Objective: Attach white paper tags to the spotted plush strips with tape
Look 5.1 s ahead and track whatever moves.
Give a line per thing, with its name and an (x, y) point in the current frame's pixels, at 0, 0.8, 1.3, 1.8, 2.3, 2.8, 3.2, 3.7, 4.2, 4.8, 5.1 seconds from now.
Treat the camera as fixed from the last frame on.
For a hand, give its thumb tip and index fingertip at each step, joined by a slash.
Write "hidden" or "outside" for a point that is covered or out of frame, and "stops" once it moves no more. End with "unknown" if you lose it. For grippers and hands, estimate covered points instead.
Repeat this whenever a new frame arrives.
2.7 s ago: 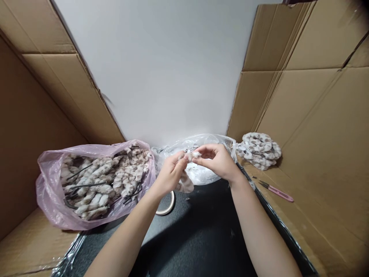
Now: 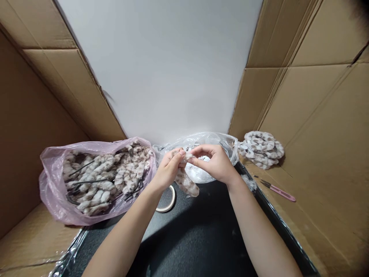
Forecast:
spotted plush strip: (190, 187) (181, 190) (188, 187) (188, 180) (187, 181) (187, 184) (188, 186) (188, 186) (178, 183) (182, 156) (181, 156)
left hand: (185, 150)/(178, 160) (194, 159)/(191, 166) (181, 150)/(176, 162) (180, 147)/(180, 161) (183, 149)/(182, 164) (187, 153)/(186, 165) (185, 154)/(185, 165) (184, 155)/(183, 165) (187, 152)/(180, 163) (182, 157)/(173, 172) (181, 156)/(171, 171)
right hand: (187, 160)/(188, 156) (187, 163)/(182, 163) (190, 157)/(190, 160) (182, 157)/(183, 158) (179, 164)/(184, 158) (186, 163)/(183, 160) (185, 163)/(184, 158) (183, 161)/(185, 160) (204, 144)/(207, 144) (211, 142)/(215, 141) (212, 139)/(215, 142)

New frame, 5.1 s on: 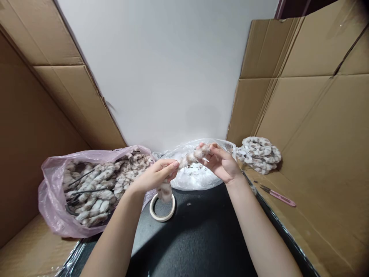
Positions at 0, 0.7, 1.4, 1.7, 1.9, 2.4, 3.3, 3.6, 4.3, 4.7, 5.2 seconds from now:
spotted plush strip: (181, 163) (174, 189) (197, 173) (190, 162) (187, 161) (189, 179) (194, 192) (193, 191) (192, 189) (193, 184) (191, 188)
left hand: (181, 163)/(171, 178) (191, 167)/(179, 178) (189, 162)/(185, 174) (138, 145)/(134, 156) (126, 146)/(121, 157) (128, 138)/(146, 144) (191, 160)/(189, 170) (191, 160)/(189, 170) (187, 160)/(183, 170) stops
right hand: (210, 146)/(213, 149) (209, 138)/(206, 154) (238, 134)/(234, 153) (250, 140)/(254, 152) (240, 143)/(246, 153) (233, 137)/(235, 144) (194, 154)/(194, 158) (188, 158)/(190, 159) (181, 169)/(182, 167) (184, 165)/(184, 162) (183, 167)/(182, 165)

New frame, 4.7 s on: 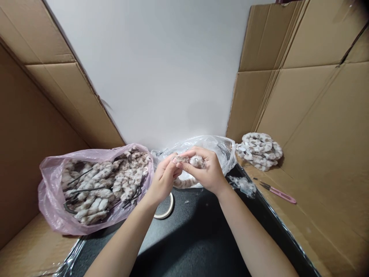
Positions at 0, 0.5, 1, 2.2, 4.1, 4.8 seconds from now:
spotted plush strip: (187, 183) (185, 187) (186, 190) (188, 195) (224, 179) (188, 226)
left hand: (179, 159)/(175, 170) (181, 158)/(177, 171) (182, 158)/(183, 166) (183, 157)/(186, 167) (189, 206)/(183, 221) (158, 218)/(153, 231)
right hand: (178, 164)/(178, 160) (177, 166)/(176, 164) (177, 163)/(178, 159) (195, 152)/(188, 146) unknown

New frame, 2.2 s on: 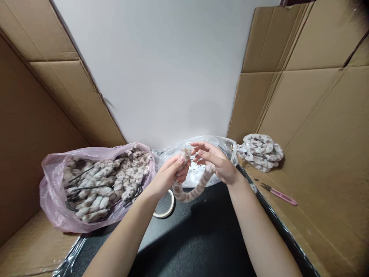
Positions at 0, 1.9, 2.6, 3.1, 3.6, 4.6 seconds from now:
spotted plush strip: (191, 195) (226, 179) (190, 226) (190, 239) (197, 258) (193, 244)
left hand: (185, 157)/(188, 166) (190, 206)/(184, 220) (159, 217)/(154, 230) (178, 194)/(179, 211) (190, 214)/(182, 225) (188, 197)/(191, 205)

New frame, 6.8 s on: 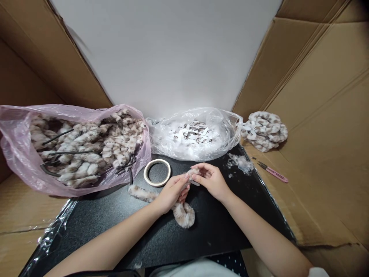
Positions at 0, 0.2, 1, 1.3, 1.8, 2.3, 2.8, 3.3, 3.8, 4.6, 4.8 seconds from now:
spotted plush strip: (184, 217) (184, 218) (173, 220) (171, 221) (172, 220) (165, 227) (159, 239) (155, 228) (164, 228) (175, 224) (175, 224)
roll of white tape: (157, 173) (157, 173) (157, 173) (157, 173) (157, 173) (157, 173) (157, 173) (159, 172) (192, 165) (193, 159) (189, 138)
white paper tag: (194, 183) hidden hidden hidden hidden hidden (184, 216) (170, 204) (184, 188) (196, 187) (196, 187)
left hand: (190, 174)/(187, 188) (190, 173)/(186, 190) (188, 175)/(182, 192) (191, 183)/(183, 193) (190, 184)/(188, 197) (188, 190)/(181, 204) (180, 198)/(188, 201) (168, 193)/(166, 198) (175, 193)/(180, 196) (188, 161)/(186, 172) (178, 150)/(180, 156)
right hand: (191, 177)/(191, 171) (188, 181)/(188, 177) (190, 185)/(182, 188) (192, 180)/(186, 171) (190, 184)/(184, 185) (189, 186)/(183, 189) (187, 172)/(183, 174) (168, 180)/(164, 181) (202, 167)/(197, 169) (210, 159)/(197, 153) (226, 115)/(214, 98)

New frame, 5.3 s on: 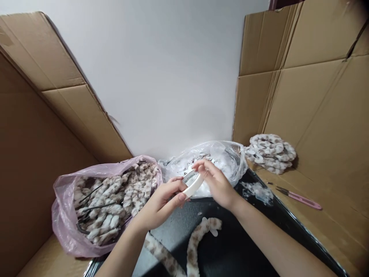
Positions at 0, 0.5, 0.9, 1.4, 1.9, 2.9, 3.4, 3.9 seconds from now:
roll of white tape: (191, 185) (184, 174) (181, 173) (181, 174) (183, 191) (177, 185) (176, 188) (164, 179)
short piece of white tape: hidden hidden hidden hidden (199, 182) (199, 193) (208, 209) (225, 238)
left hand: (183, 193)/(183, 205) (180, 189)/(182, 189) (183, 188)/(186, 189) (183, 188)/(186, 189) (175, 184)/(169, 202) (182, 194)/(183, 200) (185, 190)/(179, 200) (162, 182)/(159, 184)
right hand: (201, 164)/(194, 171) (193, 181)/(200, 174) (194, 180)/(198, 178) (194, 179)/(199, 178) (203, 179)/(208, 187) (187, 195)/(196, 192) (190, 194)/(195, 201) (199, 204)/(208, 212)

